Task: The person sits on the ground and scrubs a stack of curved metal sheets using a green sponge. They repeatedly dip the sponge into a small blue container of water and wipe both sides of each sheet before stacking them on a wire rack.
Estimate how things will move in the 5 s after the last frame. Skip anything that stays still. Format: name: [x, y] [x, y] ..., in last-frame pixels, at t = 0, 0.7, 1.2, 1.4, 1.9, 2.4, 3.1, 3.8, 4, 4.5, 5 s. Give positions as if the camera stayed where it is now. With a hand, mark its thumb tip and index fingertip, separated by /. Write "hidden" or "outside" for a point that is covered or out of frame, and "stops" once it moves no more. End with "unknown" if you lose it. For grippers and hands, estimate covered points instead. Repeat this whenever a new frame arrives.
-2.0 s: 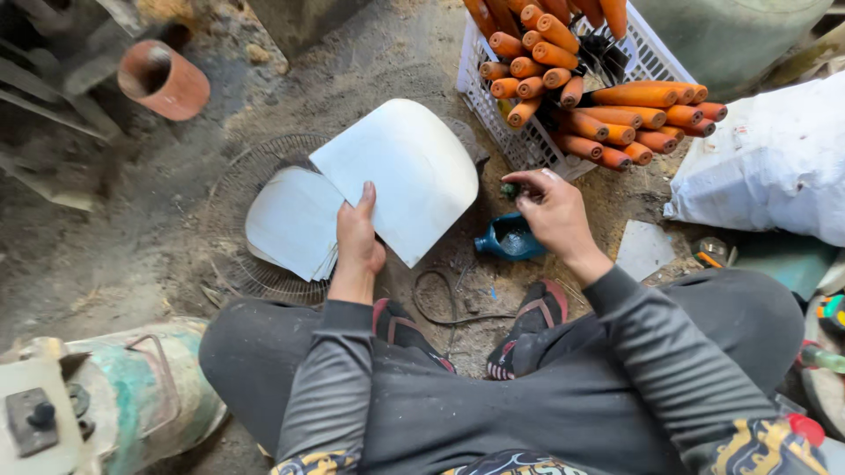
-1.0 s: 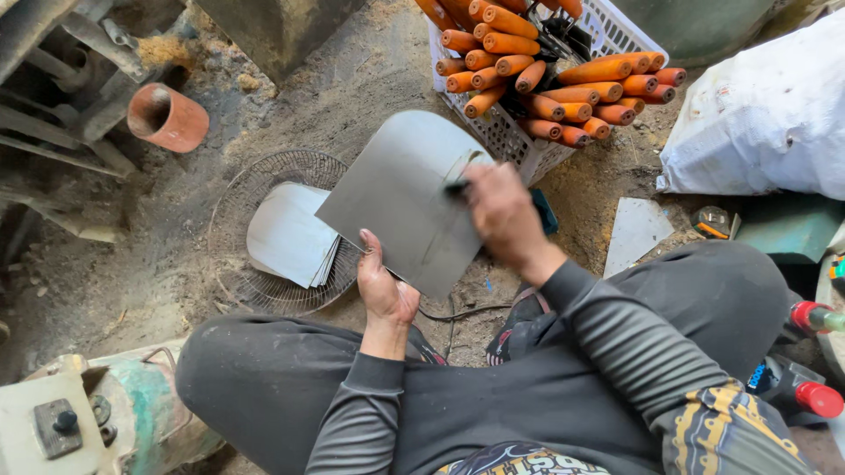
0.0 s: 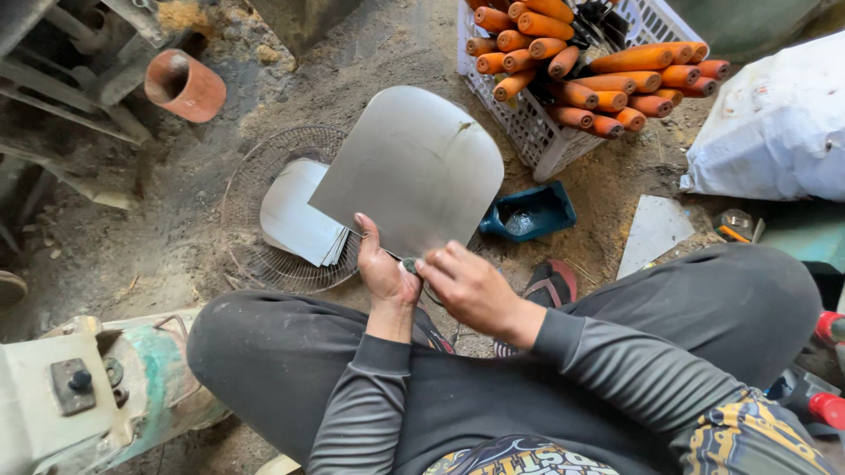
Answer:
curved metal sheet: [412, 177] [399, 172] [423, 178] [431, 184] [452, 191] [444, 194] [478, 221] [481, 225] [472, 225] [460, 218] [455, 217]
small green sponge: [411, 265] [442, 230] [449, 209] [454, 195] [412, 253] [414, 269] [438, 172] [424, 177] [470, 146] [499, 135] [483, 144]
left hand: [357, 215]/[384, 194] [349, 219]/[375, 193] [369, 217]/[394, 192] [379, 219]/[397, 194] [382, 220]/[415, 198] [374, 221]/[407, 199] [443, 240]/[441, 215] [450, 260]/[447, 224] [450, 265]/[445, 225] [438, 262]/[431, 221] [405, 236]/[423, 217]
right hand: [438, 271]/[425, 256] [463, 237]/[456, 223] [472, 220]/[462, 204] [477, 202]/[470, 188] [428, 260]/[421, 244] [439, 271]/[424, 254] [444, 190]/[441, 182] [436, 188]/[439, 183] [465, 163]/[469, 162] [497, 144]/[503, 146] [481, 158]/[478, 148]

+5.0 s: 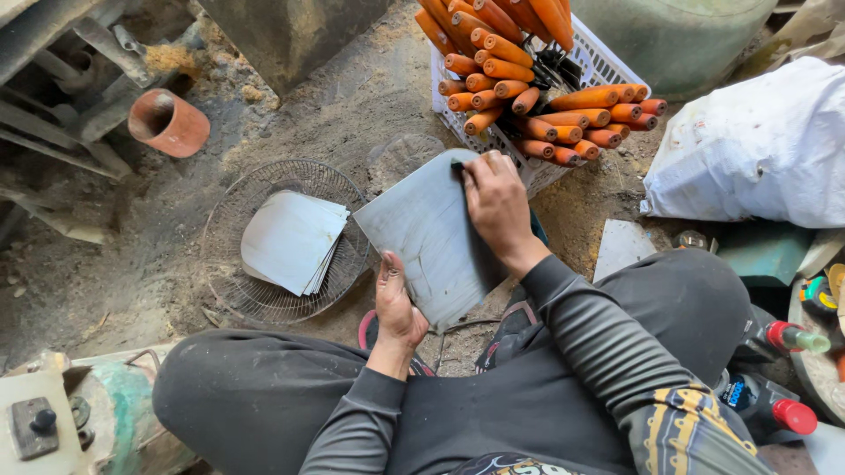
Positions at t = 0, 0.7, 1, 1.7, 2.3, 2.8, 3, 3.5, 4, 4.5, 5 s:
curved metal sheet: [436, 236] [418, 219] [432, 224] [416, 220] [444, 236] [445, 234] [435, 234] [426, 221] [403, 209] [414, 218] [462, 242]
small green sponge: [458, 168] [436, 208] [431, 213] [484, 173] [400, 207] [409, 241] [463, 177] [477, 183] [429, 263] [491, 180] [402, 215]
left hand: [388, 255]/[405, 236] [378, 250]/[386, 228] [395, 253]/[397, 235] [378, 248]/[385, 228] [405, 262]/[411, 246] [396, 258]/[405, 240] [392, 256]/[401, 237] [385, 248]/[391, 225] [359, 238]/[368, 219] [369, 244]/[380, 223] [426, 262]/[428, 245]
right hand: [457, 180]/[454, 171] [449, 214]/[445, 207] [447, 213]/[444, 204] [486, 180]/[492, 180] [421, 216]/[415, 201] [430, 238]/[422, 223] [469, 191]/[465, 185] [481, 199]/[479, 193] [451, 270]/[445, 257] [496, 187]/[502, 184] [415, 224]/[414, 210]

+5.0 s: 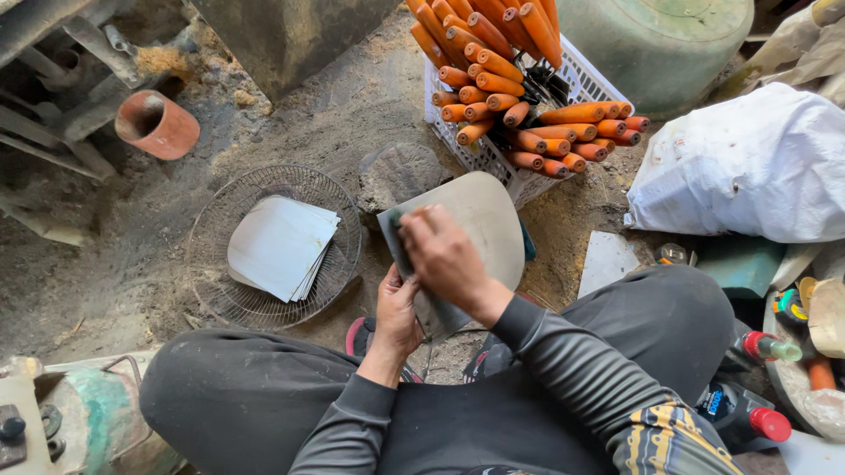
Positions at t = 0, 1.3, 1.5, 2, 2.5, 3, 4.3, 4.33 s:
curved metal sheet: [454, 251] [445, 315] [405, 240] [360, 220] [351, 199] [392, 213] [376, 209] [375, 211]
small green sponge: [397, 222] [442, 277] [471, 239] [469, 236] [479, 216] [432, 206] [433, 213] [426, 220]
left hand: [418, 269]/[421, 252] [374, 323]/[415, 299] [376, 273]/[380, 260] [344, 226]/[345, 224] [315, 214]/[339, 212] [355, 238]/[383, 223] [331, 245]/[363, 223] [331, 245]/[362, 222]
right hand: [410, 230]/[409, 217] [449, 271]/[448, 273] [479, 240]/[475, 245] [478, 239]/[474, 234] [476, 226]/[477, 221] [437, 211]/[439, 205] [439, 227]/[433, 215] [435, 235]/[427, 222]

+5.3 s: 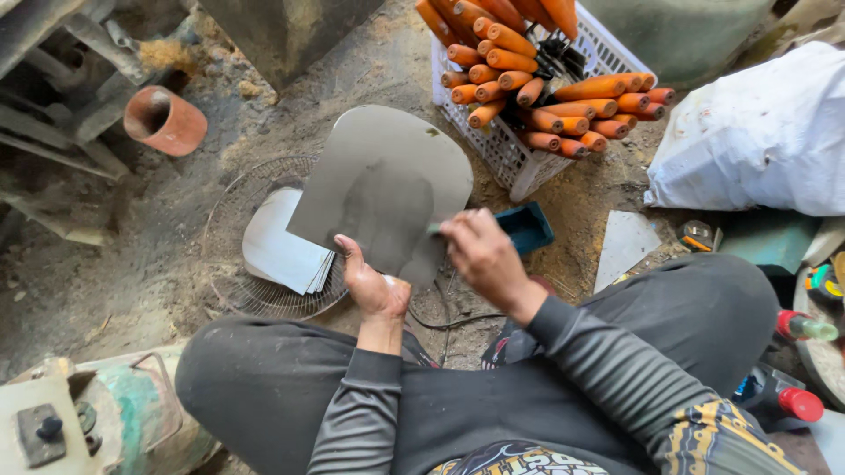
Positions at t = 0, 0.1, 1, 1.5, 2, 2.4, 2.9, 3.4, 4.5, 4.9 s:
curved metal sheet: [383, 193] [395, 196] [439, 224] [432, 222] [455, 231] [450, 238] [446, 232] [474, 249] [449, 241] [455, 236]
small green sponge: [436, 230] [478, 179] [466, 167] [495, 163] [453, 175] [470, 166] [393, 273] [402, 210] [475, 163] [419, 199]
left hand: [338, 233]/[364, 210] [351, 236]/[379, 211] [392, 246]/[418, 230] [373, 242]/[410, 221] [395, 241]/[431, 226] [395, 246]/[432, 230] [352, 244]/[402, 222] [433, 254]/[437, 236] [426, 252]/[426, 235] [431, 252]/[431, 234]
right hand: [453, 240]/[447, 225] [484, 189]/[485, 178] [470, 183]/[470, 176] [497, 172]/[501, 167] [459, 190]/[458, 179] [474, 176]/[474, 165] [417, 287]/[403, 276] [413, 217]/[412, 207] [475, 173]/[483, 175] [434, 203]/[438, 196]

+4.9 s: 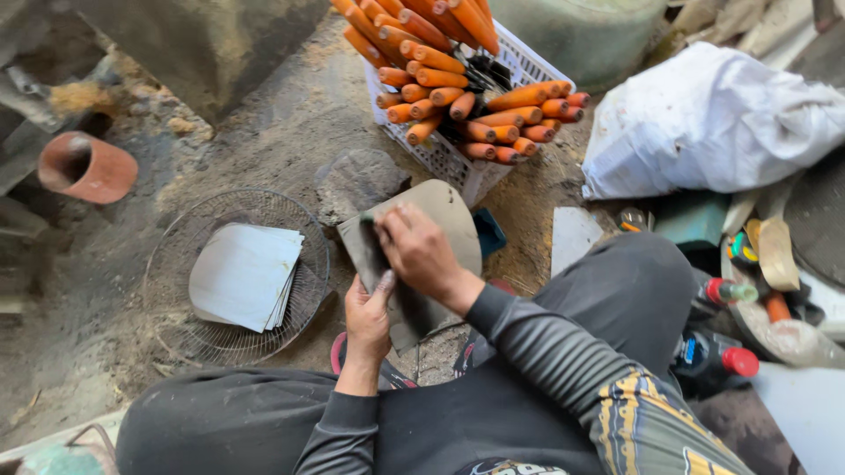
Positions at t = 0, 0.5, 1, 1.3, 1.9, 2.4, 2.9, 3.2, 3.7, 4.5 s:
curved metal sheet: [412, 256] [399, 252] [400, 250] [386, 237] [422, 234] [434, 250] [393, 242] [382, 240] [296, 262] [229, 272]
small green sponge: [370, 224] [451, 178] [430, 178] [445, 205] [491, 190] [434, 202] [472, 192] [459, 212] [388, 281] [367, 276]
left hand: [389, 273]/[388, 256] [375, 269]/[372, 251] [378, 268]/[373, 248] [368, 257]/[364, 236] [396, 244]/[396, 228] [400, 254]/[403, 241] [362, 252]/[363, 236] [352, 251]/[351, 237] [266, 282]/[269, 272] [306, 275]/[318, 270]
right hand: [385, 226]/[388, 219] [444, 191]/[450, 194] [431, 187]/[437, 187] [443, 216]/[450, 217] [488, 198]/[496, 202] [440, 207]/[447, 203] [469, 202]/[479, 203] [458, 224]/[468, 221] [393, 290]/[402, 284] [374, 283]/[380, 277]

